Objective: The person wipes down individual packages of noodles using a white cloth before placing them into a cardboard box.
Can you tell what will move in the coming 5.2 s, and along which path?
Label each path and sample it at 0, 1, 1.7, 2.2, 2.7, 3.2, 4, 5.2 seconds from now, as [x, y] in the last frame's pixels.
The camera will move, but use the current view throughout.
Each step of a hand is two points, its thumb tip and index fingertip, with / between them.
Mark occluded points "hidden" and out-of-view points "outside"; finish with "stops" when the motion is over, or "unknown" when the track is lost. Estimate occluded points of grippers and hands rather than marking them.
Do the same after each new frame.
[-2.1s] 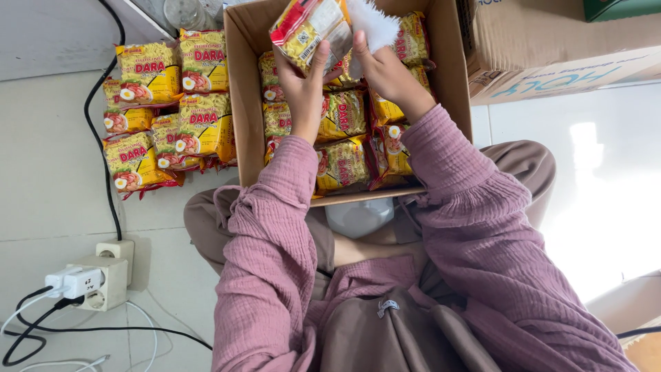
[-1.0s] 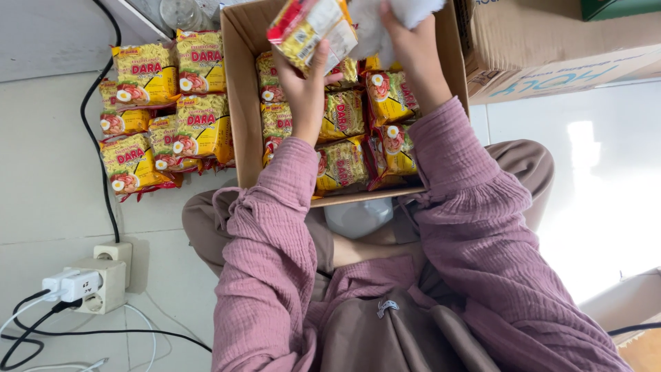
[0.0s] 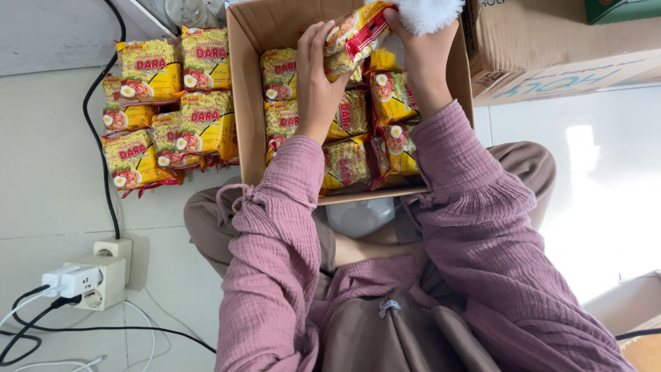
yellow DARA noodle packet: [356, 37] [339, 27] [354, 36] [360, 45] [345, 36] [298, 38] [359, 44] [311, 35]
fluffy white cloth: [426, 14] [392, 31] [409, 12] [414, 13] [406, 21] [362, 31] [430, 14] [381, 20]
left hand: [352, 64]/[331, 25] [345, 53]/[308, 21] [361, 61]/[333, 27] [364, 75]/[342, 37] [359, 61]/[325, 43] [296, 40]/[276, 31] [341, 58]/[335, 31] [308, 44]/[288, 29]
right hand: [386, 12]/outside [392, 12]/[355, 6] [384, 9]/[387, 6] [392, 7]/[397, 9] [400, 7]/outside [335, 61]/[336, 27] [392, 15]/[413, 9] [365, 32]/[351, 39]

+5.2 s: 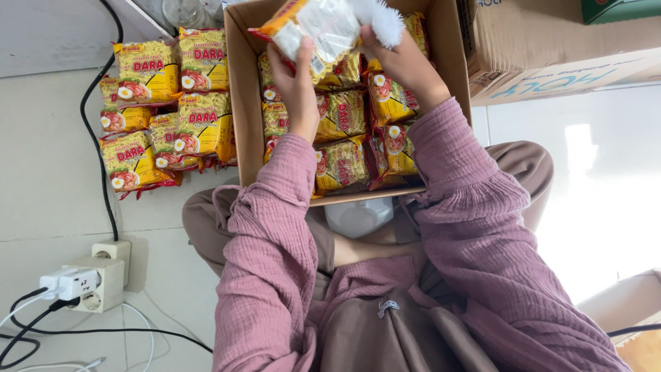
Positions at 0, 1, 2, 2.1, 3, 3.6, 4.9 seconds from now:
yellow DARA noodle packet: [310, 35] [355, 42] [370, 100] [366, 88] [382, 103] [383, 104] [332, 78]
fluffy white cloth: [380, 20] [419, 14] [426, 86] [418, 78] [424, 55] [428, 63] [399, 82]
left hand: [307, 45]/[287, 29] [359, 64]/[331, 33] [378, 126]/[354, 89] [372, 114]/[346, 79] [382, 119]/[379, 82] [357, 123]/[380, 91] [334, 95]/[311, 76]
right hand: [364, 32]/[350, 39] [404, 4]/outside [420, 93]/[411, 77] [409, 82]/[398, 68] [414, 70]/[418, 53] [411, 73]/[421, 60] [379, 96]/[383, 110]

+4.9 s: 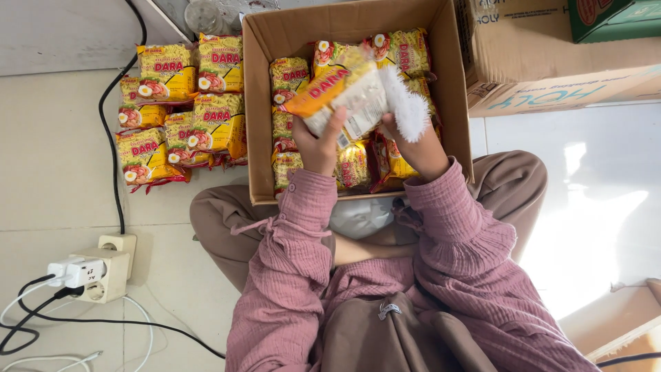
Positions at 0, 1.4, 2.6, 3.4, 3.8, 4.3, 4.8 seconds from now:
yellow DARA noodle packet: [341, 97] [377, 107] [379, 115] [332, 95] [345, 94] [351, 92] [392, 115]
fluffy white cloth: [404, 103] [441, 91] [424, 85] [389, 118] [410, 122] [433, 94] [434, 94]
left hand: [343, 113]/[320, 95] [376, 134]/[352, 98] [383, 131]/[354, 118] [320, 98]/[311, 94] [328, 100]/[327, 92] [355, 115]/[331, 94] [385, 143]/[374, 105]
right hand: [384, 115]/[388, 128] [458, 87]/[430, 68] [415, 96]/[415, 74] [378, 124]/[389, 127] [397, 117]/[406, 124] [452, 89]/[450, 74] [422, 97]/[428, 84]

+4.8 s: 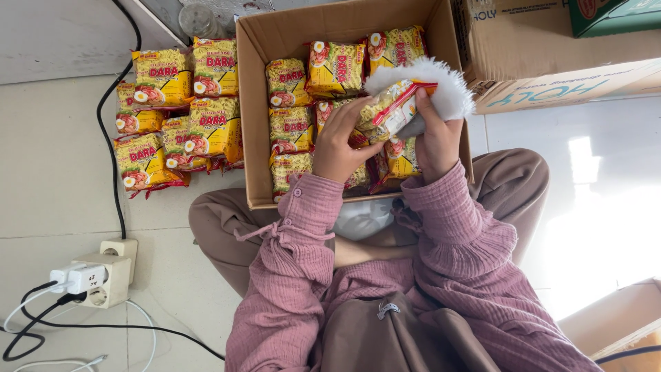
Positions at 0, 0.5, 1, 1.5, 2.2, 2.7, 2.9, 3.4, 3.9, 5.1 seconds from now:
yellow DARA noodle packet: [390, 111] [389, 118] [379, 110] [359, 108] [342, 115] [365, 108] [364, 116] [360, 115] [355, 116] [376, 121]
fluffy white cloth: [432, 89] [440, 96] [447, 93] [413, 94] [380, 108] [415, 95] [404, 105] [406, 110] stops
left hand: [383, 139]/[372, 101] [383, 148]/[379, 107] [371, 139]/[374, 101] [346, 127]/[381, 105] [337, 134]/[357, 111] [345, 121]/[392, 115] [369, 146]/[344, 101] [392, 148]/[363, 107] [390, 160]/[312, 93] [403, 169]/[348, 88]
right hand: [420, 92]/[426, 79] [422, 101]/[451, 86] [430, 102]/[466, 88] [398, 102]/[393, 88] [388, 107]/[385, 94] [398, 102]/[401, 82] [391, 109]/[386, 103] [395, 110]/[386, 103] [394, 112]/[389, 100] [408, 105]/[365, 107]

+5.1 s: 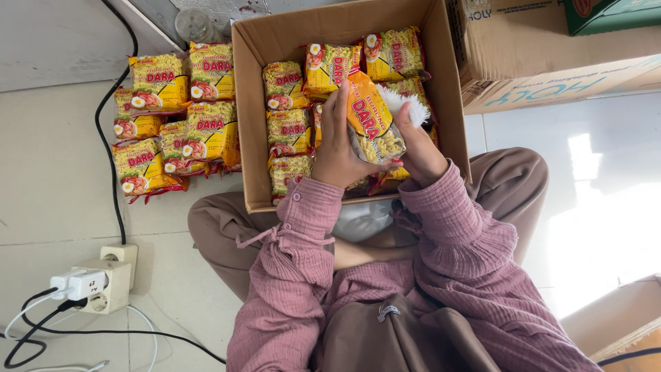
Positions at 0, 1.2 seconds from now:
yellow DARA noodle packet: [372, 119] [387, 126]
fluffy white cloth: [405, 107] [419, 91]
left hand: [400, 166]/[343, 87] [411, 177]/[369, 91]
right hand: [404, 103]/[362, 106] [430, 92]/[413, 81]

